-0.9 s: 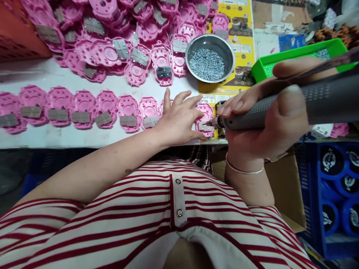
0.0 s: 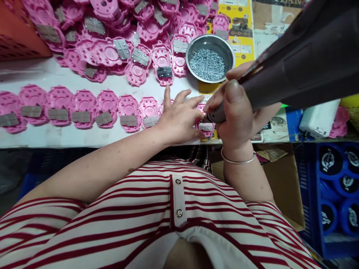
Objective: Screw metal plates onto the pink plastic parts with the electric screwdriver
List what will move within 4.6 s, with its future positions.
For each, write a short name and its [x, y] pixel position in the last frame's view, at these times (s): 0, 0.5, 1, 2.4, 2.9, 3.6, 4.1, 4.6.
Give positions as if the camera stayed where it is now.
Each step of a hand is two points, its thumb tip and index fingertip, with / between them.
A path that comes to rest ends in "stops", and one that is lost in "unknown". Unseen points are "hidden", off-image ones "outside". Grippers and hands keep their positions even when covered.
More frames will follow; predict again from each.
grey electric screwdriver: [289, 116] [287, 121] [293, 136] hidden hidden [278, 115] [269, 102] [269, 101]
pink plastic part with dark plate: hidden [172, 120] [175, 117] [194, 121] [189, 120] stops
left hand: [202, 131]/[204, 122] [182, 132]/[185, 110] [180, 130]/[177, 123] [205, 137]/[210, 131] [194, 135]/[195, 121] [193, 126]/[190, 124] [195, 132]/[192, 127] [193, 127]/[192, 124]

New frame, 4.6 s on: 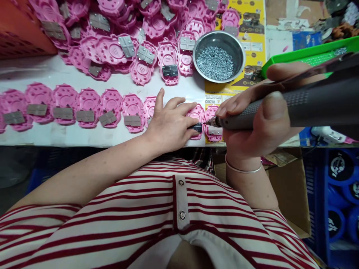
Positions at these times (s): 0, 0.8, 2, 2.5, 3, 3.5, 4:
grey electric screwdriver: [292, 107] [290, 80] [300, 87] [330, 99] outside outside outside
black perforated screw tray: [251, 118] [251, 118] [251, 118] [251, 118] [251, 118] [249, 125] [245, 122]
left hand: [198, 129]/[197, 125] [197, 128]/[201, 127] [198, 128]/[198, 125] [194, 127]/[197, 124] [198, 128]/[196, 124] [231, 146]/[232, 134] [226, 130]/[223, 135]
right hand: [262, 98]/[274, 71] [236, 85]/[236, 65] [243, 92]/[247, 72] unknown

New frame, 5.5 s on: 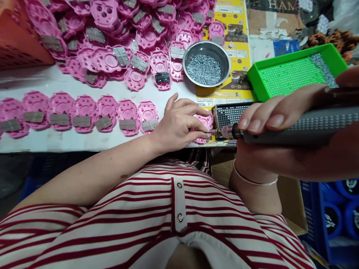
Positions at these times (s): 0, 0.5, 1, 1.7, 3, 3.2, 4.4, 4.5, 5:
grey electric screwdriver: hidden hidden hidden [246, 112] [249, 105] [245, 96] [235, 112] [235, 107] [237, 107]
left hand: [209, 133]/[205, 133] [201, 134]/[201, 133] [191, 131]/[190, 131] [188, 132]/[186, 136] [187, 132]/[188, 135] [187, 132]/[188, 135] [185, 135]/[187, 122] [186, 134]/[186, 123] [186, 133]/[185, 124]

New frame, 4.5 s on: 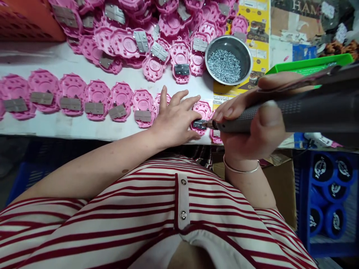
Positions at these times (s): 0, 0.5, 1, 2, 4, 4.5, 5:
grey electric screwdriver: [292, 114] [285, 113] [309, 109] [348, 103] [287, 91] [300, 110] [291, 99]
left hand: [199, 132]/[200, 121] [199, 131]/[198, 122] [199, 132]/[200, 122] [201, 134]/[200, 125] [197, 129]/[202, 119] [200, 124]/[200, 124] [199, 132]/[201, 119]
right hand: [257, 116]/[263, 81] [237, 113]/[240, 79] unknown

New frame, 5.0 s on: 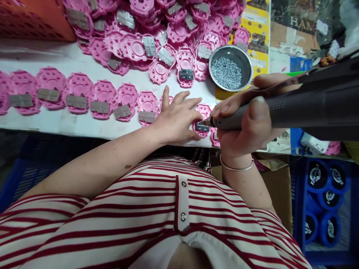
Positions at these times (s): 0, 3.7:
grey electric screwdriver: [289, 108] [338, 150]
pink plastic part with grey plate: [165, 108] [195, 118]
pink plastic part with grey plate: [147, 108] [178, 107]
left hand: [200, 135]/[202, 122] [193, 134]/[197, 119]
right hand: [252, 103]/[255, 79] outside

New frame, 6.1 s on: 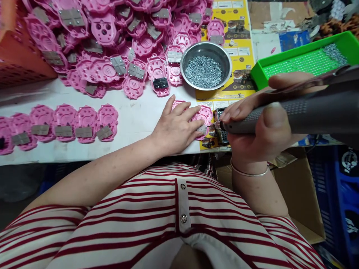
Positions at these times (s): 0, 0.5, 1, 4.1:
grey electric screwdriver: [294, 114] [290, 98] [304, 100] hidden
left hand: [201, 130]/[203, 123] [203, 130]/[202, 125] [202, 130]/[204, 125] [207, 133]/[203, 134]
right hand: [264, 112]/[274, 79] [251, 104]/[255, 70] [259, 104]/[266, 66] unknown

